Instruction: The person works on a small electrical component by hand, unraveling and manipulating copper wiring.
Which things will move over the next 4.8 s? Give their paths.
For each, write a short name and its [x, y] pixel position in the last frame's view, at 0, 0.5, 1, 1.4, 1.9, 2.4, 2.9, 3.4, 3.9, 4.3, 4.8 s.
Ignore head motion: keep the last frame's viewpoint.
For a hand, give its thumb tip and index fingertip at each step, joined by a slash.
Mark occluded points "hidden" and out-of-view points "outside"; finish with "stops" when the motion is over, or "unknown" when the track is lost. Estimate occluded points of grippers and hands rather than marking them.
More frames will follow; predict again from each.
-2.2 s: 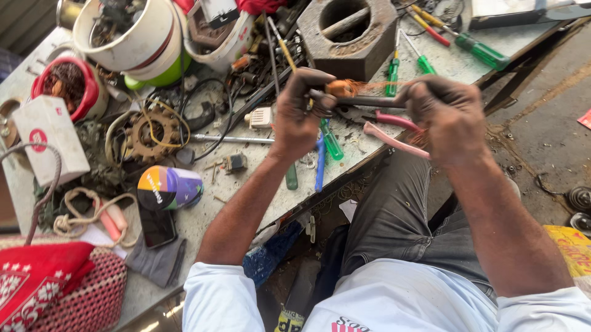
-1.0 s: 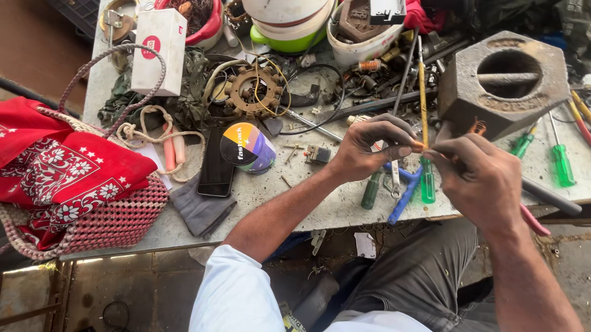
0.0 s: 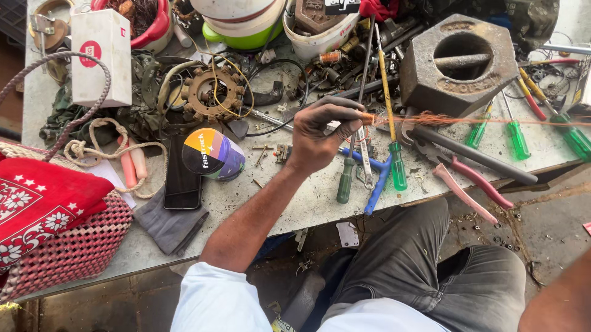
small copper-wound coil: [368, 118] [374, 133] [370, 131] [368, 129] [371, 130] [371, 134] [370, 137] [368, 133] [367, 135] [365, 131] [360, 130]
tangle of loose copper wire: [443, 120] [407, 142] [404, 148] [427, 155] [446, 149] [402, 158] [420, 153] [422, 150] [405, 160] [406, 160] [387, 156]
left hand: [358, 125]/[359, 119] [365, 142]/[366, 130] [363, 141]/[363, 131] [362, 137]/[361, 129] [365, 138]/[364, 131] [360, 149]/[365, 130] [363, 150]/[364, 132] [360, 143]/[361, 129] [363, 147]/[363, 134] [358, 140]/[359, 126] [353, 141]/[353, 124]
right hand: [506, 126]/[532, 109] [405, 152]/[418, 129] [401, 137]/[396, 135] [419, 139]/[422, 142] [420, 132]/[424, 127] [368, 148]/[376, 129] [391, 135]/[396, 131] [400, 122]/[398, 125] [373, 139]/[377, 129] [385, 133]/[389, 132] [364, 141]/[370, 125]

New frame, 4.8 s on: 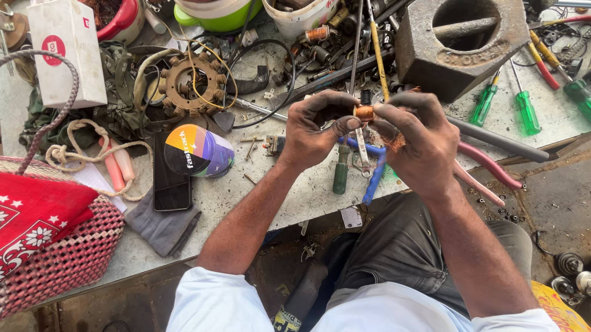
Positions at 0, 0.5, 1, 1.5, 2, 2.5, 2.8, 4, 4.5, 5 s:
tangle of loose copper wire: [395, 141] [428, 123] [428, 118] [424, 102] [424, 117] [437, 108] [455, 107] [437, 124] [395, 128] [481, 120]
right hand: [369, 125]/[376, 108] [422, 102]/[423, 107] [392, 119]/[392, 98] [422, 101]/[413, 110] [412, 115]/[403, 100] [424, 112]/[426, 106] [476, 99]/[476, 87] [444, 111]/[430, 114] [376, 120]/[381, 113] [489, 102]/[483, 91]

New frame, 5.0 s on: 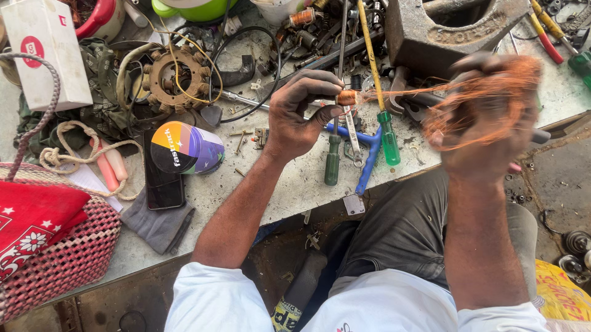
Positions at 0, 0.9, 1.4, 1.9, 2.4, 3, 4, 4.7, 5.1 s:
small copper-wound coil: [347, 98] [357, 109] [354, 109] [354, 113] [361, 113] [358, 113] [364, 113] [354, 119] [367, 113]
tangle of loose copper wire: [480, 100] [390, 118] [451, 108] [403, 119] [431, 115] [403, 116] [400, 129] [383, 138] [397, 131]
left hand: [342, 112]/[337, 94] [348, 125]/[348, 104] [349, 123]/[347, 105] [351, 125]/[349, 108] [356, 127]/[353, 111] [355, 127]/[352, 111] [353, 126]/[356, 105] [355, 122]/[360, 104] [362, 127]/[363, 111]
right hand: [488, 79]/[483, 67] [368, 118]/[374, 108] [451, 85]/[428, 80] [406, 117]/[397, 112] [429, 108]/[421, 102] [381, 116]/[383, 112] [380, 127]/[379, 99] [372, 138]/[361, 113] [371, 128]/[376, 99]

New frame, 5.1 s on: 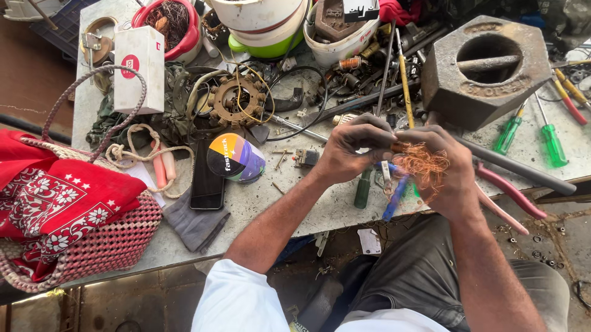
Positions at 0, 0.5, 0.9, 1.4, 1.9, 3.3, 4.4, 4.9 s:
small copper-wound coil: [395, 146] [399, 145] [398, 146] [403, 144] [398, 138] [411, 150] [407, 144] [399, 148]
tangle of loose copper wire: [421, 163] [439, 168] [442, 169] [439, 160] [454, 159] [416, 171] [413, 164] [412, 165]
left hand: [390, 158]/[392, 144] [390, 157]/[392, 141] [389, 156]/[391, 142] [393, 159]/[396, 142] [388, 153]/[391, 137] [392, 165]/[402, 152] [396, 153]/[396, 136] [392, 151]/[391, 139]
right hand: [398, 159]/[404, 135] [403, 158]/[414, 138] [411, 158]/[416, 145] [407, 154]/[409, 137] [443, 136]/[439, 131] [400, 172]/[411, 126] [404, 163]/[409, 131] [398, 162]/[406, 139]

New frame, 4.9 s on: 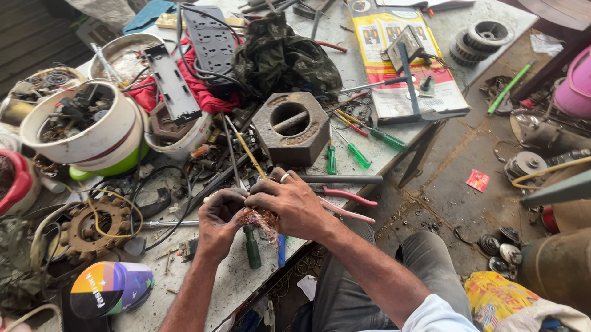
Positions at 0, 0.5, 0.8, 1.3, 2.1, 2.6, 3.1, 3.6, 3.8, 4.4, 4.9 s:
small copper-wound coil: [248, 208] [246, 209] [249, 206] [248, 206] [249, 207] [248, 204] [246, 204] [243, 204] [240, 200] [234, 206] [236, 208]
tangle of loose copper wire: [258, 219] [262, 220] [266, 219] [268, 219] [272, 217] [268, 207] [259, 216] [273, 207] [287, 195] [251, 211] [255, 219]
left hand: [249, 212]/[244, 202] [248, 209]/[241, 197] [244, 207]/[242, 196] [244, 208]/[242, 201] [244, 211]/[243, 202] [245, 206]/[242, 201] [243, 207]/[242, 200] [237, 210]/[236, 203] [235, 207]/[232, 200] [236, 212]/[230, 198] [234, 215]/[233, 204]
right hand: [247, 222]/[241, 202] [252, 219]/[240, 199] [253, 219]/[242, 194] [257, 218]/[245, 195] [261, 215]/[244, 198] [263, 219]/[242, 196] [249, 223]/[238, 200] [263, 205]/[255, 195] [274, 191]/[270, 181] [240, 217]/[230, 192] [240, 223]/[232, 206]

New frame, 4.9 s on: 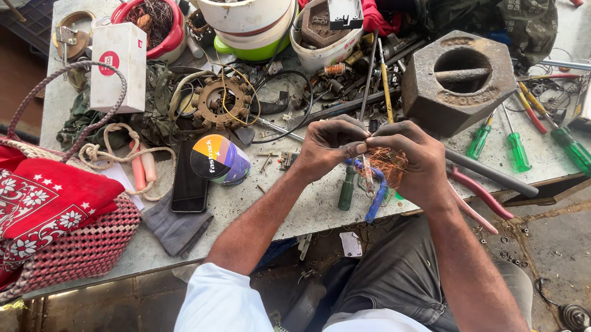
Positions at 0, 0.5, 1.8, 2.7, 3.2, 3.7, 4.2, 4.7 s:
small copper-wound coil: [368, 143] [371, 135] [367, 126] [374, 134] stops
tangle of loose copper wire: [386, 164] [447, 159] [499, 134] hidden hidden hidden hidden hidden
left hand: [362, 150]/[365, 138] [363, 148]/[364, 129] [361, 135]/[361, 121] [368, 148]/[368, 128] [366, 151]/[369, 131] stops
right hand: [366, 160]/[370, 140] [430, 137]/[431, 123] [475, 124]/[503, 82] [381, 148]/[383, 122] [369, 148]/[375, 134] [370, 149]/[371, 135] [368, 148]/[372, 133] [363, 152]/[370, 128]

